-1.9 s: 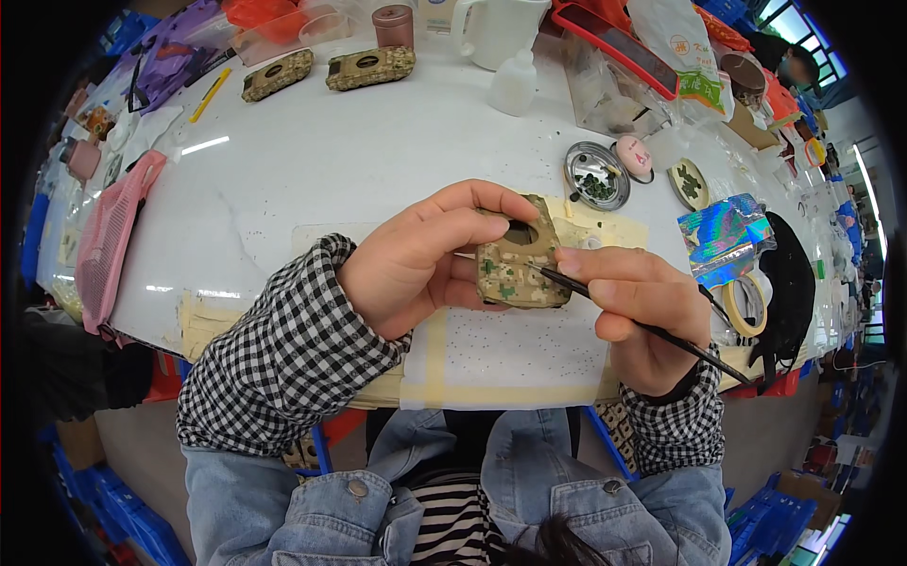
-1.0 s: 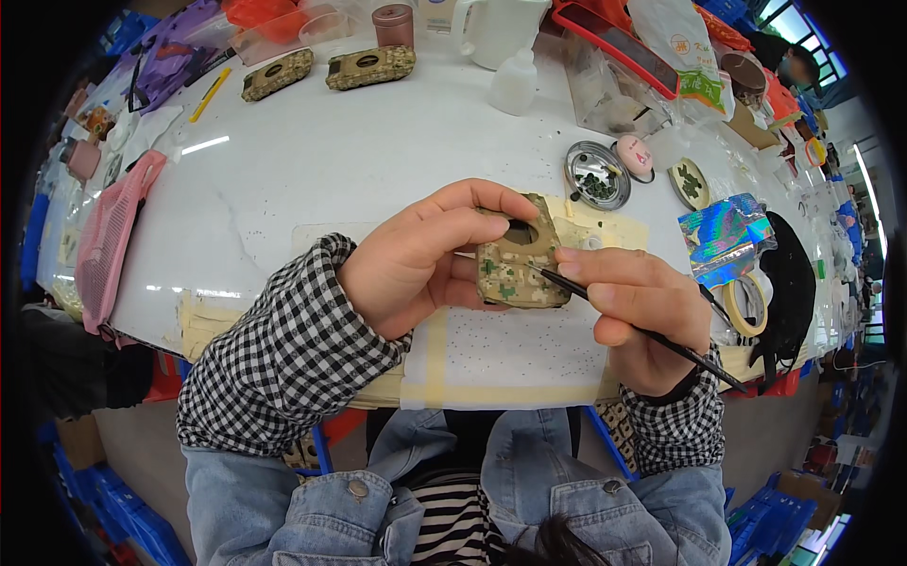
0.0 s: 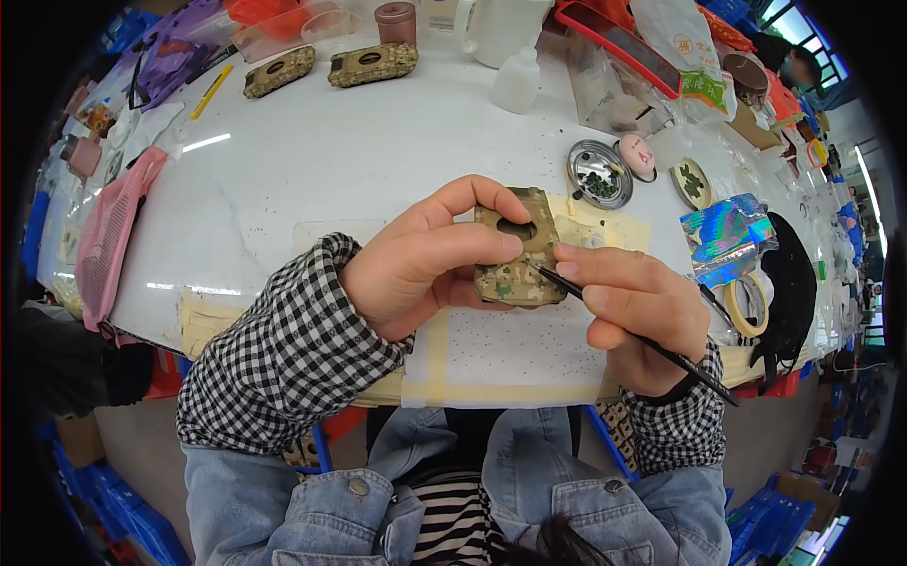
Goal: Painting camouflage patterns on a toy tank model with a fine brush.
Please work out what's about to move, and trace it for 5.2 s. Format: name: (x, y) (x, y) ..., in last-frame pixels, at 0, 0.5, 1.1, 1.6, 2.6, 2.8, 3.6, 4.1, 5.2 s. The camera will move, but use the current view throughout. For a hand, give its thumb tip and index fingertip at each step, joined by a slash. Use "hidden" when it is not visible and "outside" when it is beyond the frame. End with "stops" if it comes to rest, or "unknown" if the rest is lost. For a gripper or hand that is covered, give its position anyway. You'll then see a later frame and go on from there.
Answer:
camouflage toy tank hull: (520, 249) (518, 248) (515, 249) (512, 249) (516, 252) (517, 251) (510, 225) (500, 210) (499, 226)
black fine-tipped tweezers: (633, 333) (630, 334) (634, 325) (631, 326) (645, 302) (646, 301) (680, 285) (686, 271) (668, 280)
left hand: (512, 238)/(517, 216) (514, 245)/(515, 216) (512, 250)/(511, 217) (508, 255)/(506, 219) (503, 254)/(507, 223) (509, 253)/(509, 221) (470, 175)/(517, 194) (457, 166)/(505, 185) (482, 193)/(502, 199)
right hand: (564, 344)/(586, 297) (561, 344)/(582, 296) (564, 341)/(584, 296) (560, 340)/(579, 295) (595, 317)/(602, 283) (599, 317)/(602, 281) (664, 309)/(655, 258) (658, 260)/(644, 246) (628, 252)/(644, 237)

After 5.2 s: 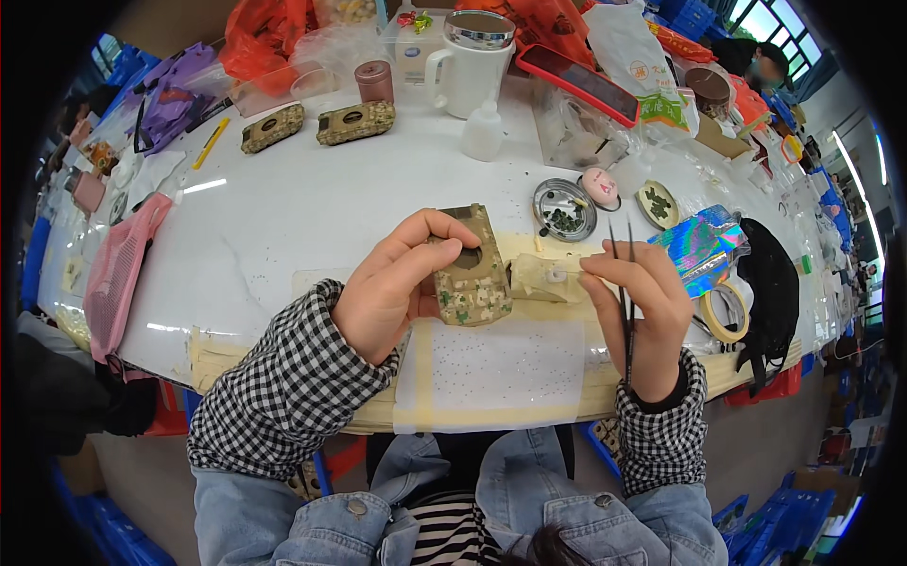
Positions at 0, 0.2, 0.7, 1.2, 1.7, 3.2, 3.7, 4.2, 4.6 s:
camouflage toy tank hull: (469, 267) (477, 280) (482, 289) (482, 289) (480, 286) (470, 286) stops
black fine-tipped tweezers: (626, 300) (641, 309) (599, 308) (599, 306) (622, 288) (584, 394) (591, 389) (598, 384) (590, 387)
small wooden-handled applicator needle: (581, 272) (579, 284) (543, 292) (543, 290) (581, 259) (572, 271) stops
left hand: (451, 240)/(471, 244) (465, 263)/(480, 255) (471, 272)/(482, 260) (472, 271)/(482, 259) (468, 277)/(481, 258) (453, 254)/(466, 256) (456, 254)/(468, 257) unknown
right hand: (588, 279)/(599, 264) (585, 287)/(594, 270) (549, 286)/(553, 278) (548, 280)/(551, 278) (592, 254)/(602, 247) (555, 385)/(562, 359) unknown

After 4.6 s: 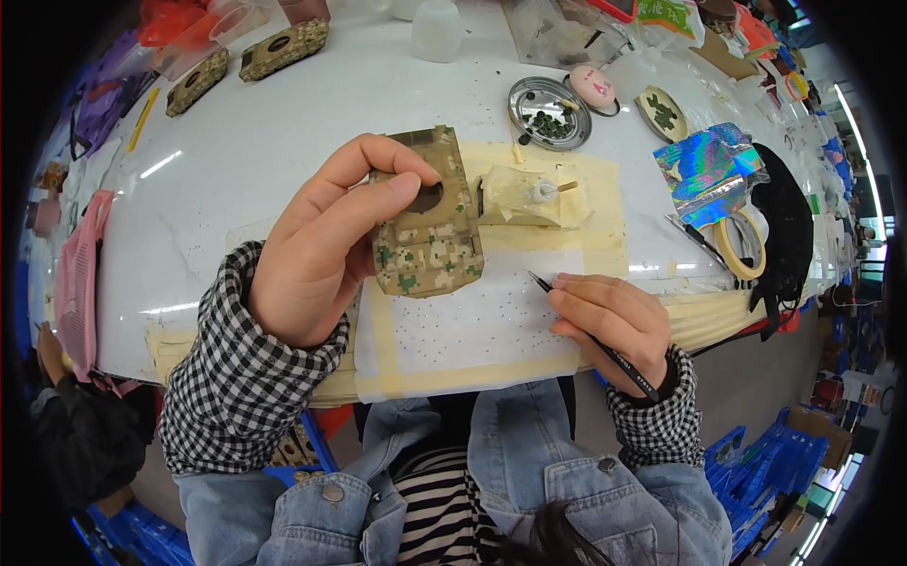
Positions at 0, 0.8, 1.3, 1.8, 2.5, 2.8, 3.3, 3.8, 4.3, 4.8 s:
camouflage toy tank hull: (427, 214) (426, 216) (426, 215) (428, 216) (428, 215) (427, 216) (427, 218) (441, 234) stops
black fine-tipped tweezers: (594, 335) (613, 309) (617, 299) (615, 300) (617, 298) (623, 289) (664, 242) (638, 215) (575, 331) (559, 328)
left hand: (400, 174)/(420, 175) (400, 174)/(420, 175) (399, 175)/(423, 174) (399, 176)/(420, 174) (400, 175)/(425, 174) (399, 176)/(424, 175) (402, 186)/(435, 184) (426, 202)/(454, 216) unknown
right hand: (556, 327)/(561, 296) (572, 307)/(573, 282) (578, 296)/(577, 278) (576, 297)/(575, 279) (579, 292)/(576, 278) (589, 283)/(582, 270) (684, 223)/(629, 226) (660, 191)/(592, 199) (526, 299)/(541, 253) (513, 299)/(518, 259)

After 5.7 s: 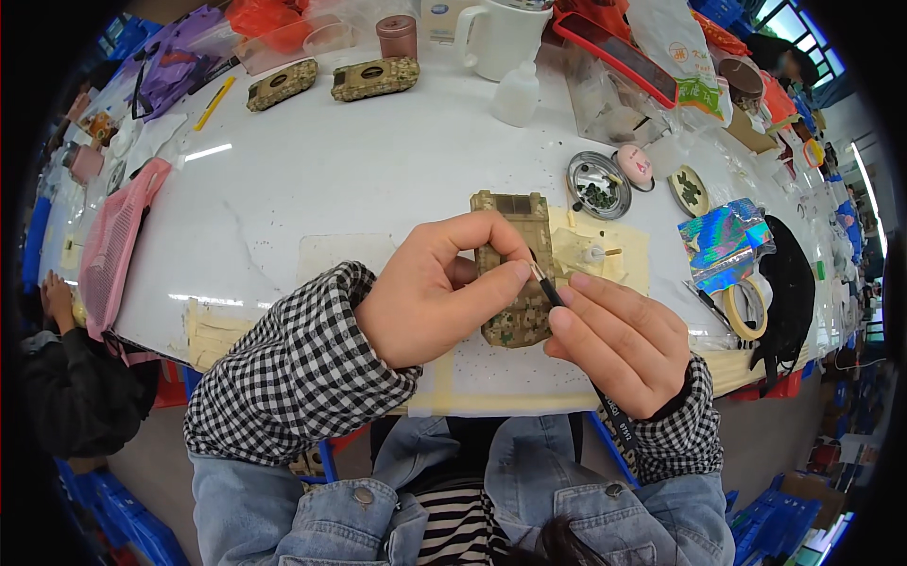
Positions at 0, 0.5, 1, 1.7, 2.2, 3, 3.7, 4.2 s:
black fine-tipped tweezers: (588, 358) (651, 307) (647, 279) (646, 279) (661, 299) (644, 326) stops
right hand: (555, 335)/(564, 306) (622, 315)/(609, 279) (644, 266)/(599, 261) (644, 266)/(598, 264) (645, 302)/(610, 283) (584, 339)/(579, 303) (587, 340)/(582, 300) (591, 335)/(582, 298)

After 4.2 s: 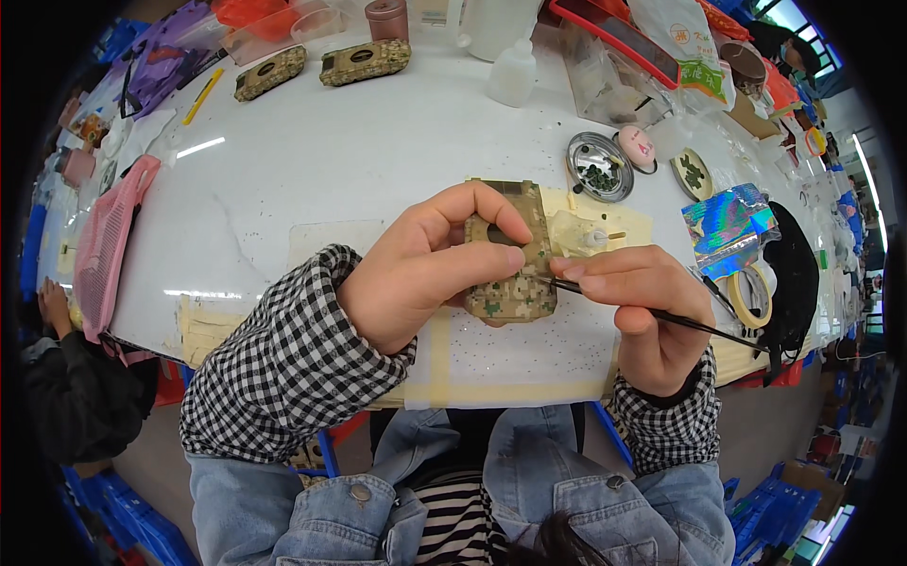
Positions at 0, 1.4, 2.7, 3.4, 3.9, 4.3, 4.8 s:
camouflage toy tank hull: (510, 253) hidden (488, 221) (492, 225) (494, 229) stops
black fine-tipped tweezers: (653, 313) (647, 306) (672, 281) (649, 294) (639, 294) (630, 294) (702, 274)
right hand: (596, 325)/(586, 284) (589, 319)/(582, 276) (680, 294)/(636, 243) (599, 302)/(589, 246) unknown

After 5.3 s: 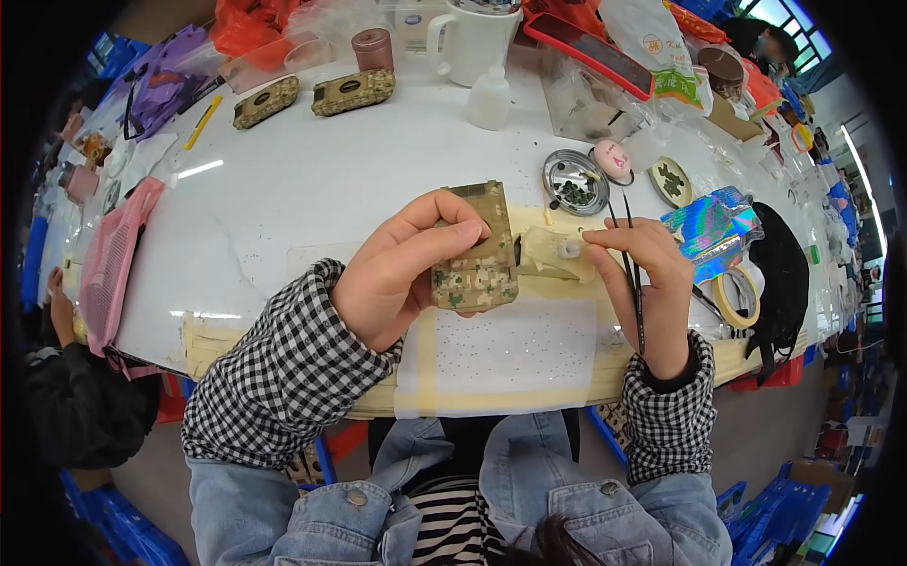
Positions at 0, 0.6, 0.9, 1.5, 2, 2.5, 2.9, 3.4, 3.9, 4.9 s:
camouflage toy tank hull: (473, 248) (481, 268) (482, 271) (480, 270) (474, 255) (468, 243) (469, 243) (471, 245) (472, 245) (475, 253)
black fine-tipped tweezers: (632, 275) (631, 285) (624, 282) (619, 282) (655, 268) (635, 346) (585, 341) (576, 345) (575, 346) (642, 312)
small wooden-handled applicator needle: (587, 245) (565, 267) (558, 264) (555, 265) (608, 234) (580, 255) stops
left hand: (465, 219)/(477, 228) (482, 260)/(489, 249) (483, 264)/(491, 252) (484, 267)/(493, 250) (471, 242)/(478, 232) (460, 203)/(473, 218) (461, 206)/(474, 220) (464, 211)/(478, 223) (467, 213)/(478, 223) (473, 237)/(482, 232)
right hand: (597, 251)/(605, 238) (574, 261)/(569, 249) (572, 255)/(559, 247) (566, 257)/(556, 247) (621, 230)/(629, 224) (595, 352)/(636, 277) (553, 341)/(542, 333) (541, 346)/(533, 339) (541, 346)/(533, 342) (645, 305)/(605, 302)

